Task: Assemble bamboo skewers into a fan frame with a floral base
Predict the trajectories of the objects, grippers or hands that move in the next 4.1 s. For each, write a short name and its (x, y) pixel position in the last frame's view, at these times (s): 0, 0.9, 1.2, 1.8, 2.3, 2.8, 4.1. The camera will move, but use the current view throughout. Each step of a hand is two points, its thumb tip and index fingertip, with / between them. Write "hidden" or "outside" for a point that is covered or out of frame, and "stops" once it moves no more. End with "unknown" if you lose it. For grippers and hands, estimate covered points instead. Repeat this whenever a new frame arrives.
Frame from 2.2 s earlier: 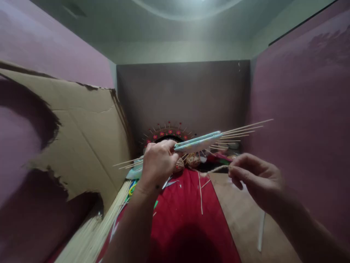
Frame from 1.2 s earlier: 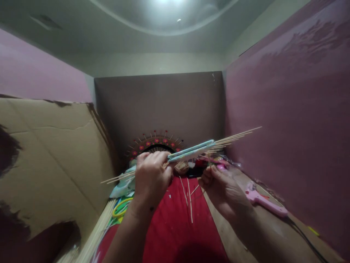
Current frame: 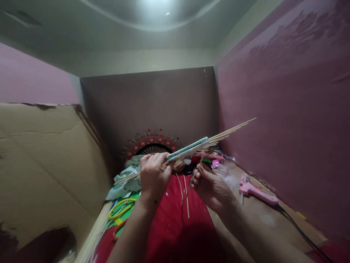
bamboo skewer fan with floral base: (185, 150) (186, 163) (193, 162) (177, 153) (176, 154) (192, 155) (196, 178)
length of jute twine: (188, 191) (209, 212) (196, 217) (197, 219) (197, 219) (197, 219) (175, 212)
left hand: (173, 160)/(172, 158) (173, 174)/(174, 170) (174, 175)/(176, 170) (166, 169)/(162, 164) (163, 170)/(158, 165) (168, 175)/(162, 159) (170, 230)/(170, 223)
right hand: (200, 166)/(201, 167) (196, 171)/(196, 168) (205, 164)/(204, 160) (204, 172)/(200, 167) (224, 160)/(269, 126) (217, 149)/(222, 148) (222, 170)/(222, 172)

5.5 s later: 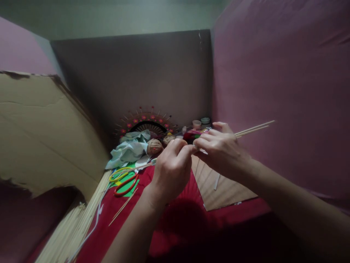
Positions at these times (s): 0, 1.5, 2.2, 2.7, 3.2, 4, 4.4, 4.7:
bamboo skewer fan with floral base: (186, 148) (173, 149) (175, 153) (177, 156) (175, 154) (176, 144) (175, 148) (175, 149)
left hand: (190, 152)/(196, 152) (180, 171)/(178, 167) (157, 168)/(156, 168) (152, 165)/(152, 165) (152, 164)/(155, 159) (153, 152)/(156, 150) (152, 157)/(155, 151) (159, 153)/(156, 151)
right hand: (196, 146)/(200, 150) (192, 144)/(197, 145) (196, 148)/(200, 148) (197, 149)/(200, 149) (196, 148)/(196, 147) (194, 140)/(186, 134) (194, 143)/(187, 139) (194, 145)/(187, 141)

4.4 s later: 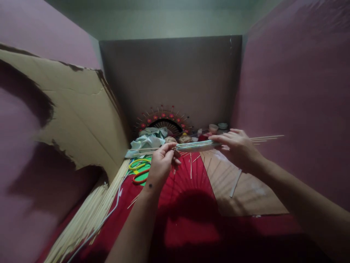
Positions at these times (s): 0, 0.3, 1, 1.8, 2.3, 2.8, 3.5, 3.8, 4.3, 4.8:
bamboo skewer fan with floral base: (197, 146) (197, 148) (198, 151) (201, 157) (200, 157) (200, 157) (199, 158) stops
left hand: (176, 152)/(178, 146) (184, 148)/(179, 147) (194, 151)/(184, 152) (200, 157)/(186, 153) (199, 156)/(184, 153) (200, 157)/(184, 153) (196, 157)/(180, 152) stops
right hand: (217, 144)/(210, 140) (217, 147)/(210, 142) (217, 150)/(211, 146) (214, 156)/(216, 155) (214, 154)/(215, 158) (219, 159)/(215, 159) (220, 159)/(215, 160) (220, 161)/(213, 159) (219, 161)/(212, 162) (219, 163)/(211, 161)

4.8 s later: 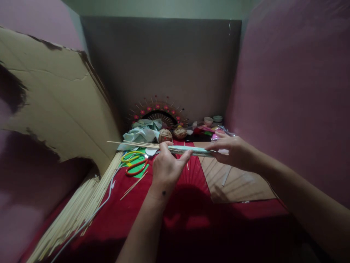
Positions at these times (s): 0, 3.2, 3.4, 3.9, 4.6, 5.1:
bamboo skewer fan with floral base: (191, 150) (190, 155) (190, 155) (190, 157) (192, 157) (192, 159)
right hand: (213, 153)/(204, 152) (197, 161)/(185, 159) (198, 160)/(185, 159) (199, 162)/(184, 160) (199, 163)/(183, 162) (199, 163)/(182, 163)

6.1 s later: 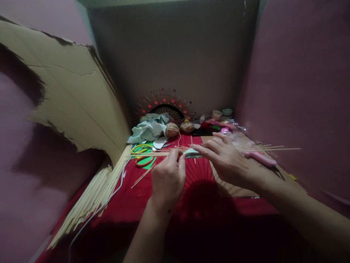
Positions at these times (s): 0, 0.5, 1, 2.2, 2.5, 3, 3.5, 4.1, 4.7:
bamboo skewer fan with floral base: (199, 153) (200, 153) (198, 157) (213, 165) (213, 166) (209, 167) (201, 173) (197, 171) (197, 174)
left hand: (184, 156)/(184, 153) (173, 161)/(176, 153) (182, 185)/(185, 192) (196, 170)/(201, 175) (199, 172)/(201, 172) (195, 174)/(197, 175) (205, 173)/(201, 170) (200, 171)/(196, 170) (201, 174)/(195, 172)
right hand: (208, 155)/(191, 149) (207, 155)/(194, 151) (205, 163)/(194, 157) (238, 180)/(241, 167) (237, 179)/(241, 171) (241, 184)/(242, 172) (231, 177)/(231, 169) (224, 183)/(226, 174) (226, 184)/(226, 179)

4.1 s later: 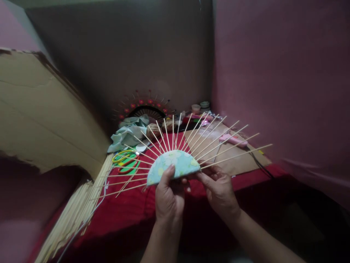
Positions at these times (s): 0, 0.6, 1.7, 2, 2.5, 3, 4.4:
bamboo skewer fan with floral base: (173, 166) (173, 169) (171, 172) (169, 172) (172, 173) stops
right hand: (198, 172)/(200, 163) (199, 172)/(200, 168) (192, 173)/(196, 167) (192, 177)/(195, 167) (192, 175)/(196, 169) (192, 177)/(196, 169) (197, 170)/(193, 167)

